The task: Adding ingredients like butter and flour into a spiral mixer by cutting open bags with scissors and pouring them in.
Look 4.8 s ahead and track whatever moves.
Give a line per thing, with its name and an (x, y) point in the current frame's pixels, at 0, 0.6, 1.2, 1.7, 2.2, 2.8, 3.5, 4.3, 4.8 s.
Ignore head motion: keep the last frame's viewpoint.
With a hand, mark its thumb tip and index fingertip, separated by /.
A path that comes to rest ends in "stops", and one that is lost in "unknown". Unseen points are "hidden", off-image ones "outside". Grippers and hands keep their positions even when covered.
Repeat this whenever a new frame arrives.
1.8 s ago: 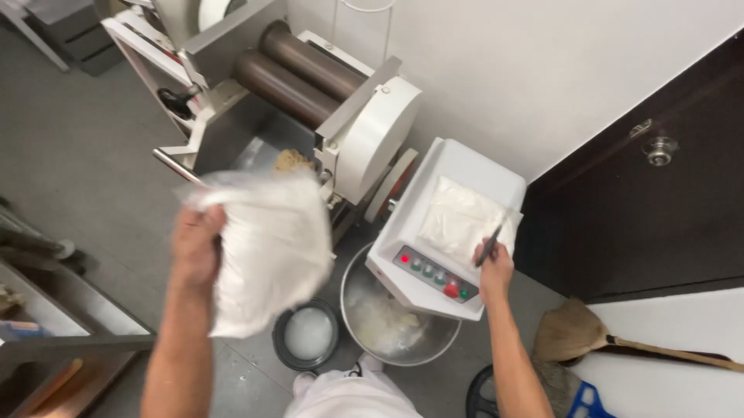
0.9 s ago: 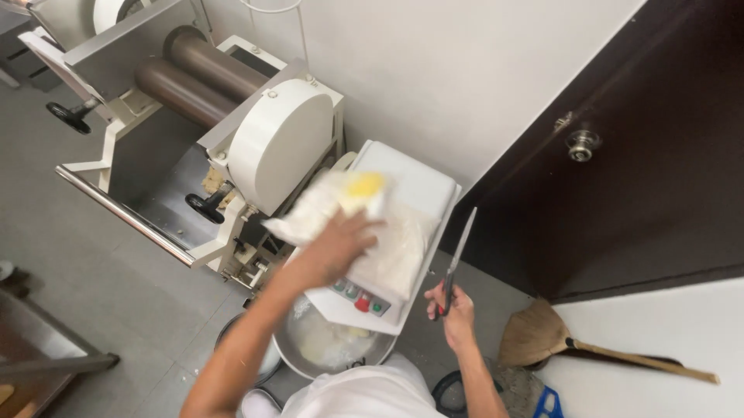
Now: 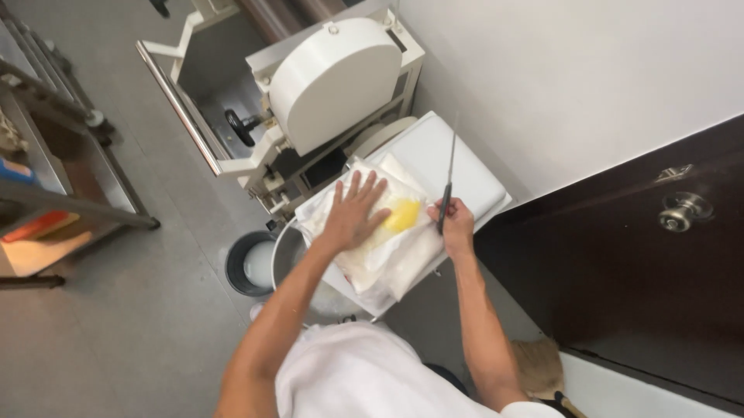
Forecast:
scissors with red and black handles: (448, 189) (447, 196) (496, 190) (435, 292) (402, 286) (447, 360) (419, 353) (363, 281) (247, 329)
large clear bag of white ingredients: (372, 232) (367, 225) (388, 202) (401, 223) (392, 219) (387, 218) (393, 217) (385, 222) (393, 220)
segmented ingredient packet with yellow butter: (398, 218) (388, 221) (391, 220) (393, 219) (383, 215) (391, 208) stops
thin clear plastic strip: hidden hidden hidden hidden hidden hidden hidden (324, 290) outside
left hand: (390, 212)/(386, 181) (360, 286)/(361, 294) (302, 142)/(296, 153) (332, 207)/(345, 206) (320, 195)/(333, 191) (373, 274)/(368, 280) (389, 303)/(392, 310) (331, 319)/(334, 328) outside
right hand: (427, 208)/(438, 203) (429, 214)/(440, 211) (446, 193)/(464, 194) (397, 288)/(412, 290) (369, 286)/(383, 289) (473, 390)/(438, 373) (435, 369)/(423, 377) (366, 292)/(368, 304) (259, 342)/(269, 349)

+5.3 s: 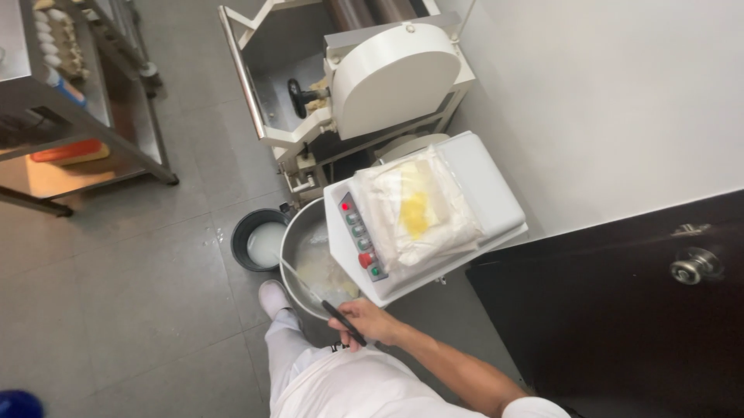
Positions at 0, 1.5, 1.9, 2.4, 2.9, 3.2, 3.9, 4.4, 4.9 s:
scissors with red and black handles: (325, 305) (494, 249) (452, 235) (364, 325) (388, 324) (393, 283) (370, 180) (362, 125) (432, 166)
small packet of white powder: hidden hidden (391, 217) (341, 193) (330, 214) (329, 217) (307, 216) (285, 168) (312, 176)
right hand: (328, 321)/(336, 329) (476, 250)/(471, 251) (435, 236)/(431, 237) (343, 330)/(349, 328) (366, 350)/(396, 335) (393, 326)/(415, 295) (331, 207)/(354, 193) (311, 153)/(331, 145) (400, 216)/(430, 188)

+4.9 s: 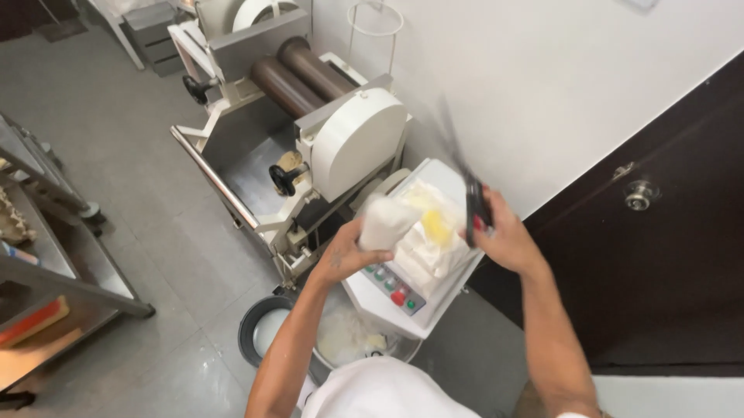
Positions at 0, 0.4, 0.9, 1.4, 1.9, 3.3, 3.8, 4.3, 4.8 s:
scissors with red and black handles: (470, 181) (495, 221) (453, 216) (450, 222) (455, 235) (519, 285) (536, 286) (519, 273) (473, 247)
small packet of white powder: (384, 223) (384, 213) (372, 218) (372, 221) (368, 237) (332, 302) (332, 328) (309, 381) hidden
left hand: (397, 254)/(390, 219) (400, 248)/(389, 216) (391, 253)/(381, 217) (387, 253)/(379, 218) (383, 267)/(374, 232) (329, 301)/(326, 312) (330, 334)/(324, 327) (305, 395)/(303, 400) outside
right hand: (461, 228)/(473, 199) (510, 264)/(512, 222) (473, 253)/(469, 216) (470, 255)/(465, 223) (476, 269)/(469, 235) (527, 322)/(535, 294) (550, 321)/(553, 295) (538, 305)/(534, 279) (490, 272)/(486, 249)

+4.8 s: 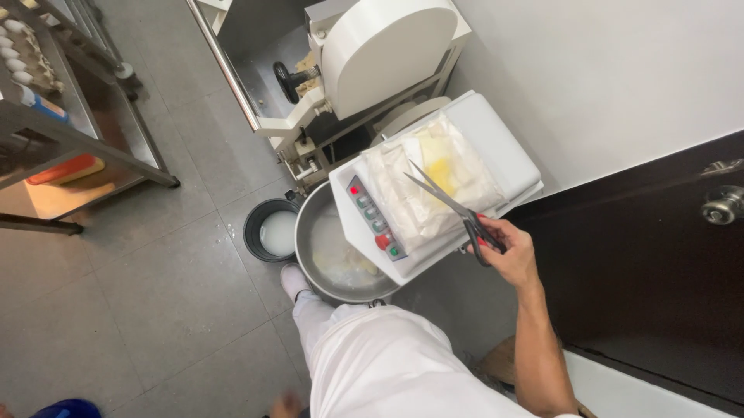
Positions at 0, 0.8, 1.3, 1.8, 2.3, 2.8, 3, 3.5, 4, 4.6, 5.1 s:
scissors with red and black handles: (465, 214) (563, 307) (406, 196) (329, 242) (353, 263) (333, 241) (312, 228) (332, 268) (282, 251) (312, 224) (316, 243)
segmented ingredient packet with yellow butter: (438, 168) (420, 173) (350, 219) (295, 263) (288, 259) (295, 260) (291, 268) (295, 244) (257, 252) (291, 252) (271, 253)
left hand: (301, 395)/(294, 388) (399, 173)/(414, 167) (327, 206)/(334, 182) (271, 223)/(288, 218) (238, 215)/(241, 215) (233, 235)/(236, 231) (213, 287)/(251, 275) (265, 234)/(262, 207) (235, 274)/(236, 238) (263, 275)/(270, 258) (251, 266)/(256, 253)
right hand: (474, 247)/(479, 221) (550, 323)/(564, 315) (368, 229)/(390, 212) (304, 267)/(320, 258) (304, 277)/(330, 271) (294, 257)/(321, 251) (284, 241)/(302, 239) (301, 289)/(321, 282) (258, 258)/(264, 254) (283, 260)/(288, 226) (275, 258)/(295, 249)

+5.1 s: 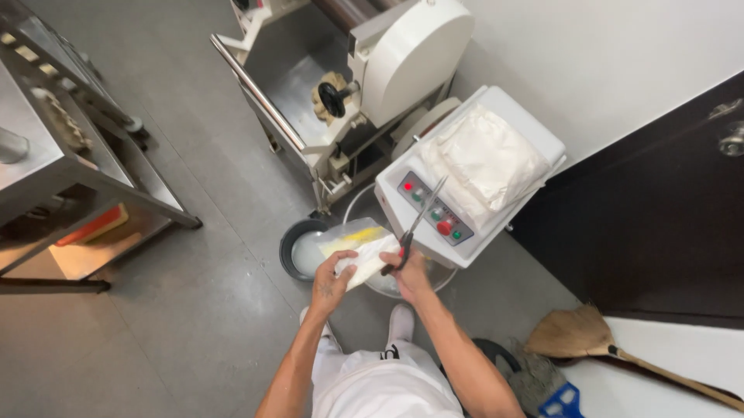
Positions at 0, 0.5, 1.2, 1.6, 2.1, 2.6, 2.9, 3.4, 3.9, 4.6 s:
scissors with red and black handles: (409, 233) (415, 275) (394, 266) (389, 265) (386, 262) (412, 263) (406, 256) (377, 235) (401, 243) (406, 254)
segmented ingredient packet with yellow butter: (363, 253) (372, 243) (375, 234) (370, 231) (369, 231) (368, 222) (373, 230) (364, 229) (376, 237) (380, 235)
left hand: (356, 264)/(357, 252) (364, 260)/(354, 239) (371, 249)/(366, 230) (368, 246)/(363, 229) (366, 244)/(363, 227) (371, 242)/(377, 228) (367, 245)/(373, 239) (366, 244)/(374, 242) (368, 240)/(370, 239) (370, 243)/(371, 245)
right hand: (375, 253)/(388, 244) (411, 292)/(414, 285) (396, 273)/(395, 282) (391, 272)/(391, 281) (388, 269)/(390, 276) (419, 271)/(424, 269) (409, 261)/(410, 253) (385, 245)/(384, 231) (406, 245)/(412, 244) (415, 257)/(421, 254)

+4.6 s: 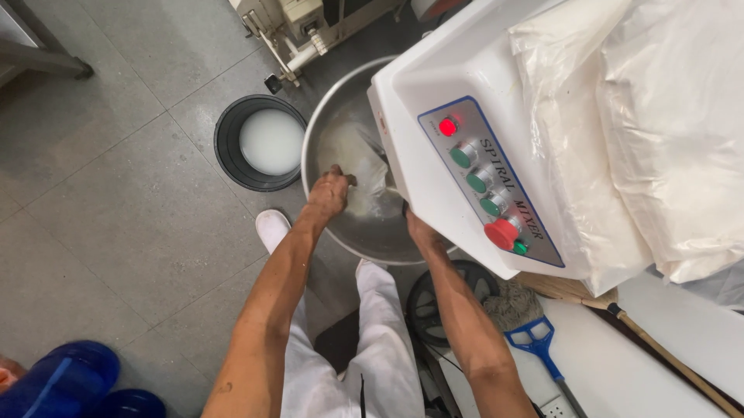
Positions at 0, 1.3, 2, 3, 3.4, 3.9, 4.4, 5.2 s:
scissors with red and black handles: (402, 197) (412, 214) (411, 214) (395, 193) (394, 194) (403, 212) (394, 188) (387, 197)
segmented ingredient packet with yellow butter: (365, 172) (376, 189) (375, 187) (380, 195) (379, 200) (384, 196) (371, 208) (363, 192)
left hand: (344, 186)/(347, 185) (351, 175)/(345, 182) (344, 173)/(347, 172) (357, 191)/(357, 191) (370, 195)/(358, 190) (373, 208)/(376, 204) (352, 195)/(357, 184) (358, 204)/(352, 180)
right hand: (414, 205)/(425, 202) (415, 211)/(423, 205) (418, 208)/(422, 208) (403, 212)/(409, 211) (397, 207)/(406, 203) (406, 210)/(411, 213) (380, 209)/(387, 208) (370, 213)/(378, 212)

